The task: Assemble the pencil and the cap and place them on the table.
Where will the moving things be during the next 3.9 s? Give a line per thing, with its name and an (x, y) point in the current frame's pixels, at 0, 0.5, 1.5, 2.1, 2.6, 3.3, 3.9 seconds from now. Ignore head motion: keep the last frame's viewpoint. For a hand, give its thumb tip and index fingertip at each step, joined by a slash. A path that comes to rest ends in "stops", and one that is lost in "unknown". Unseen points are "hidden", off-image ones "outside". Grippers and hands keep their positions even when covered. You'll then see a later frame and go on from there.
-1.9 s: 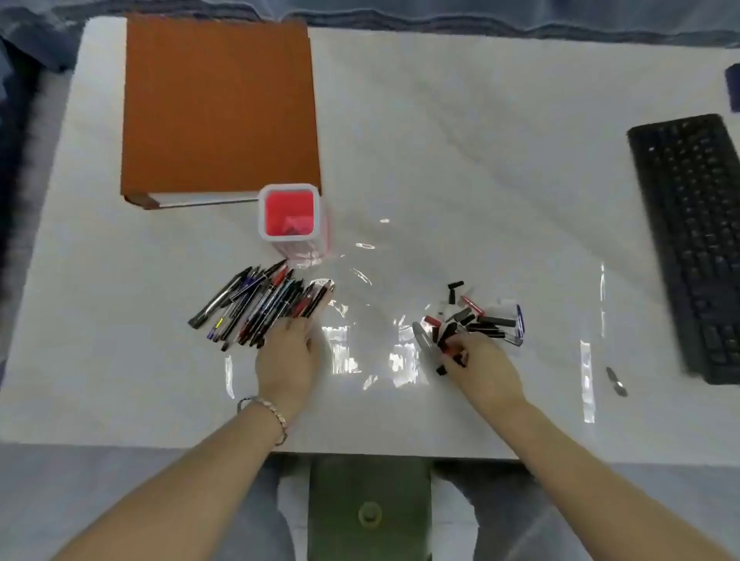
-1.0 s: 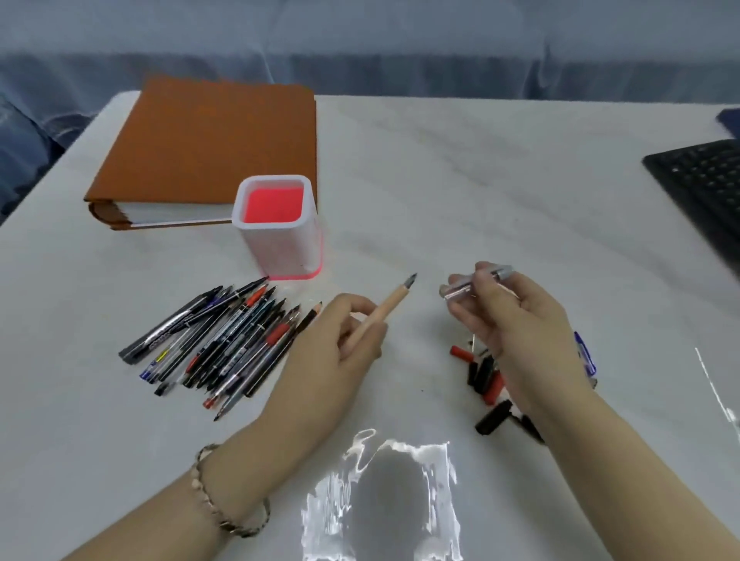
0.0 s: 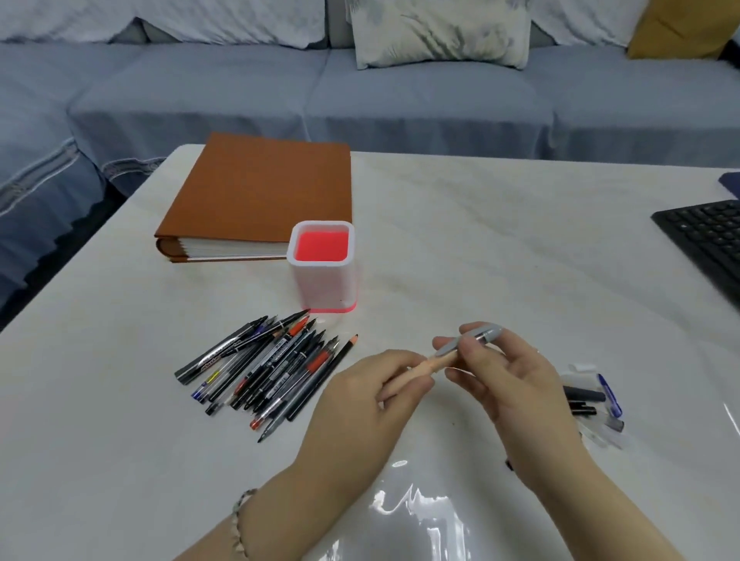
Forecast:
peach fountain pen: (423, 369) (425, 393) (476, 380) stops
clear gray fountain pen cap: (472, 339) (453, 369) (465, 337) stops
black pencil: (323, 377) (323, 377) (379, 376) (424, 380) (426, 398) (429, 409) (420, 410)
clear pencil cap: hidden hidden hidden (507, 340) (492, 356) (466, 380) (412, 343)
red gel pen: (294, 384) (294, 384) (294, 384) (294, 384) (294, 384) (294, 384) (312, 371)
left hand: (433, 378)/(442, 376) (424, 376)/(425, 416) (373, 385)/(385, 375) (419, 392)/(430, 386) (429, 406)/(443, 403) (416, 414)/(435, 420) (303, 402)/(300, 392)
right hand: (470, 340)/(459, 332) (447, 375)/(440, 380) (540, 333)/(548, 331) (518, 328)/(508, 323) (503, 348)/(493, 336) (447, 392)/(453, 376) (411, 372)/(409, 370)

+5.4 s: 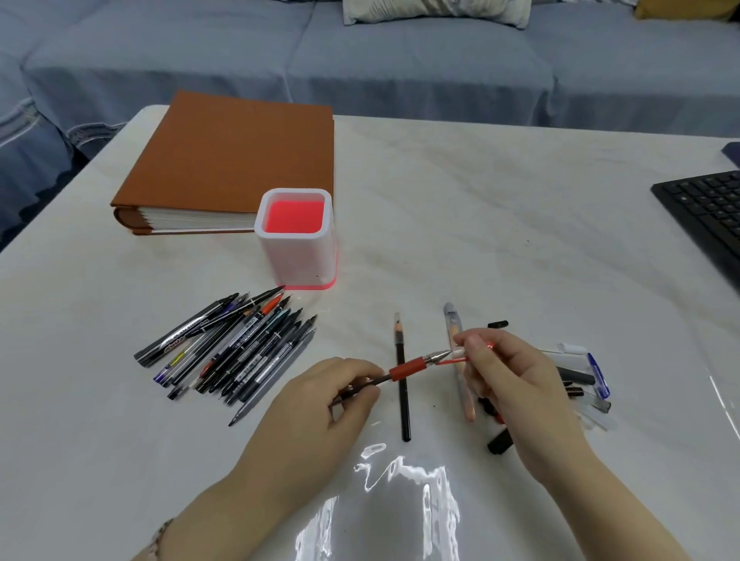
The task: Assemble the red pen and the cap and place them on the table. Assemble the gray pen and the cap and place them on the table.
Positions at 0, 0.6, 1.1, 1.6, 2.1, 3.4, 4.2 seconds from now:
red gel pen: (379, 379) (403, 397) (467, 409) (413, 371) stops
red-clip pen cap: (468, 353) (444, 374) (483, 332) (407, 321) stops
gray twin-tip pen: (272, 378) (272, 378) (293, 366) (309, 357) (321, 346) (353, 345) (324, 336)
long gray pen cap: hidden hidden hidden hidden hidden (432, 373) (477, 365)
left hand: (381, 385)/(397, 381) (387, 401)/(410, 410) (313, 374)/(311, 374) (282, 402)/(284, 389) (301, 380)/(295, 380) (365, 343)/(360, 327) (335, 322)/(349, 303)
right hand: (464, 332)/(448, 340) (457, 337)/(450, 377) (458, 335)/(448, 359) (478, 349)/(464, 333) (509, 356)/(494, 362) (424, 371)/(416, 365) (467, 369)/(461, 364)

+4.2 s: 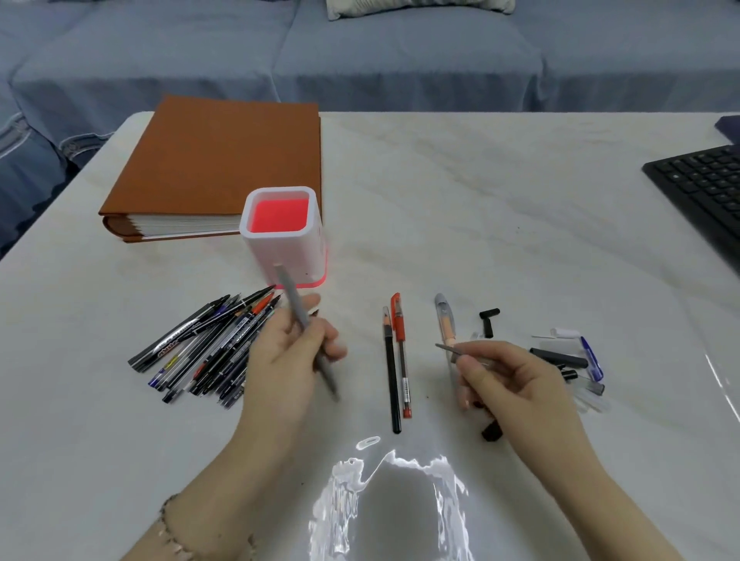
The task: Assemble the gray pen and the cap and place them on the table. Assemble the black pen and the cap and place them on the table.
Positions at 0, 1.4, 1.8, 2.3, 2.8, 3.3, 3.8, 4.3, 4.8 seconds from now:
gray twin-tip pen: (306, 332) (413, 391) (413, 393) (368, 350) (340, 340) (336, 351) (358, 381) (437, 352) (416, 353)
long gray pen cap: (462, 353) (446, 382) (442, 388) (336, 300) (276, 326) (272, 342) (300, 375) (420, 311) (414, 311)
short gray pen cap: hidden hidden hidden (553, 394) (498, 354) (429, 368) (432, 386) (425, 398) (420, 407)
black and silver rollerball pen: hidden (281, 354) (281, 354) (281, 354) (281, 354) (281, 354) (281, 354) (301, 327) (308, 345)
left hand: (321, 318)/(333, 298) (420, 381)/(417, 417) (425, 380)/(403, 423) (363, 318)/(375, 329) (320, 318)/(330, 322) (315, 330)/(326, 333) (347, 370)/(353, 369) (295, 340)/(295, 327) (298, 362)/(299, 356)
right hand: (453, 357)/(446, 353) (444, 375)/(437, 378) (448, 388)/(431, 389) (558, 384)/(547, 386) (497, 357)/(486, 355) (432, 366)/(416, 359) (426, 385)/(414, 383) (439, 371)/(443, 390) (449, 381)/(441, 367)

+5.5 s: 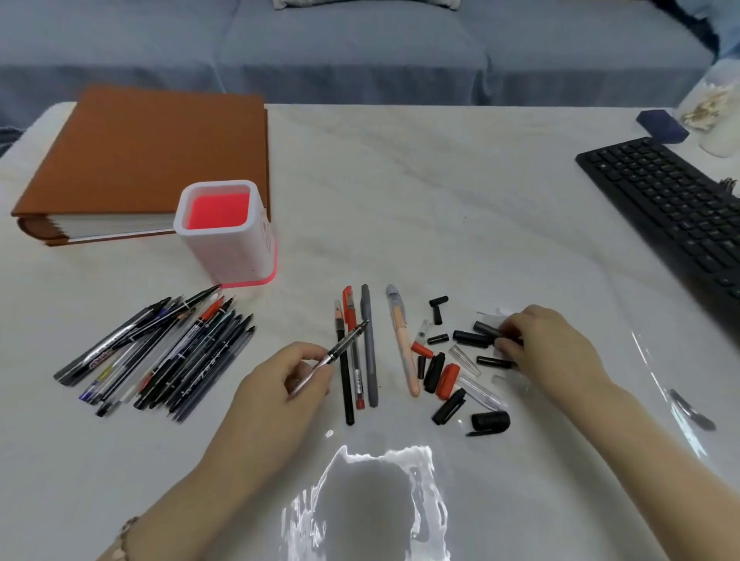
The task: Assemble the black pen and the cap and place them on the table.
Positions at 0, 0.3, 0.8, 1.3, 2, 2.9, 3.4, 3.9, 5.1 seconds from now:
black and silver rollerball pen: (323, 363) (323, 366) (312, 382) (293, 396) (299, 377) (291, 361) stops
charcoal pen cap: (495, 333) (456, 326) (421, 336) (380, 370) (367, 339) (319, 324) stops
dark translucent gel pen: (216, 375) (216, 375) (216, 375) (216, 375) (233, 343) (317, 351) (326, 358) (331, 379) (342, 380)
frosted pen cap: hidden hidden hidden (486, 323) (486, 323) (485, 318) (484, 315) (432, 334) (388, 340)
left hand: (332, 363)/(342, 354) (336, 372)/(346, 357) (340, 384)/(350, 378) (344, 399)/(353, 400) (231, 370)/(235, 365) (313, 356)/(322, 355) (327, 363)/(338, 363) (340, 387)/(358, 374) (346, 386)/(354, 399)
right hand: (498, 330)/(500, 326) (460, 325)/(452, 326) (428, 316)/(412, 327) (386, 352)/(374, 366) (354, 325)/(341, 350) (510, 321)/(499, 310) (488, 305)/(472, 321) (450, 323)/(417, 332) (382, 336)/(368, 357)

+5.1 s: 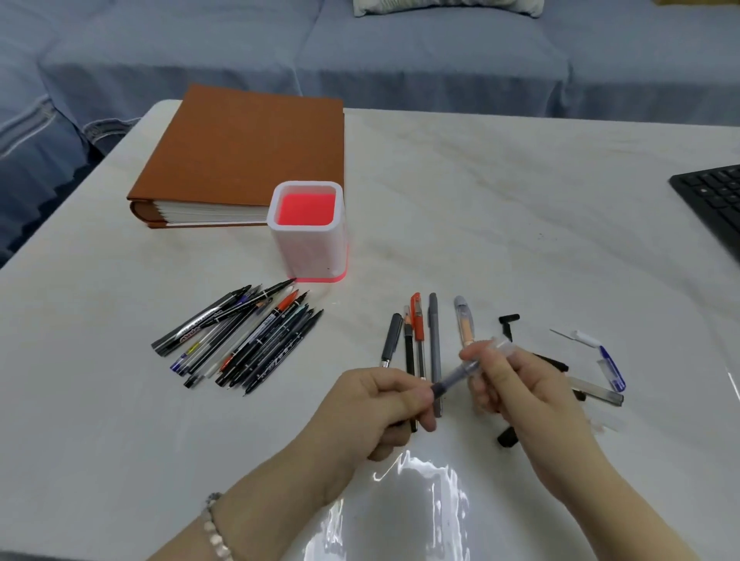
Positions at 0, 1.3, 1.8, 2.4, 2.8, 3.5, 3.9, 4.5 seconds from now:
dark translucent gel pen: (437, 390) (418, 372) stops
frosted pen cap: (488, 356) (414, 317) stops
black twin-tip marker: (284, 352) (402, 348) (428, 359) (444, 380) (420, 364) (384, 339) (396, 349) (407, 363)
long black marker cap: hidden (549, 354) (520, 348) (490, 380) (445, 344) (325, 322) (332, 331) (350, 340)
small black marker cap: (509, 318) (509, 318) (509, 318) (509, 318) (509, 318) (506, 331) (485, 366) (473, 384)
left hand: (423, 394)/(436, 410) (397, 355)/(414, 354) (429, 366)/(436, 351) (449, 378)/(454, 381) (417, 364)/(442, 363) (362, 323)/(362, 320) (371, 331)/(373, 331) (399, 354)/(399, 353)
right hand: (470, 350)/(455, 370) (541, 351)/(539, 345) (504, 342)/(498, 341) (485, 386)/(460, 380) (470, 379)/(452, 344) (503, 336)/(492, 328) (468, 375)/(468, 357) (458, 392)/(452, 402)

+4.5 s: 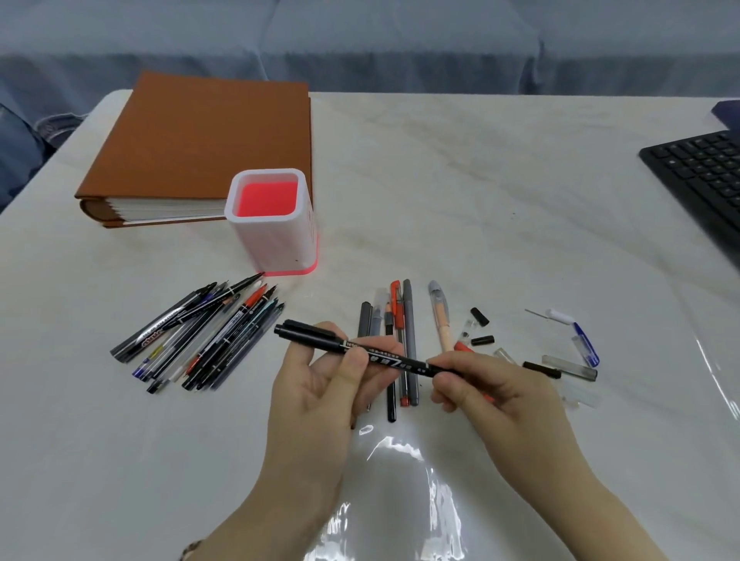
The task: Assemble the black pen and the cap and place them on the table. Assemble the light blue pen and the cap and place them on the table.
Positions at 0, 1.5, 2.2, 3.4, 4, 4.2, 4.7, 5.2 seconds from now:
black twin-tip marker: (372, 354) (393, 347) stops
long black marker cap: (308, 334) (390, 296) stops
small black marker cap: (439, 371) hidden hidden hidden hidden hidden hidden (395, 390)
smoky gray gel pen: (249, 346) (360, 350) (373, 360) (387, 394) (387, 417) (391, 394) (420, 373) (425, 365)
clear gel pen cap: hidden (577, 388) (579, 376) (487, 368) (449, 402) (439, 368) (439, 308) (425, 309)
black twin-tip marker: hidden (282, 378) hidden (334, 357) stops
light blue pen: hidden (234, 337) (234, 337) (234, 337) (234, 337) (234, 337) (261, 311) (327, 327)
left hand: (364, 345)/(362, 344) (360, 349)/(376, 347) (373, 365)/(391, 368) (400, 398)/(426, 393) (375, 415)/(391, 425) (381, 400)/(386, 404) (235, 357)/(241, 349) (319, 333)/(330, 318)
right hand: (426, 380)/(417, 392) (570, 385)/(562, 382) (558, 370)/(566, 379) (478, 353)/(468, 365) (417, 404)/(406, 402) (393, 391)/(397, 386) (408, 317)/(421, 312) (468, 343)/(457, 336)

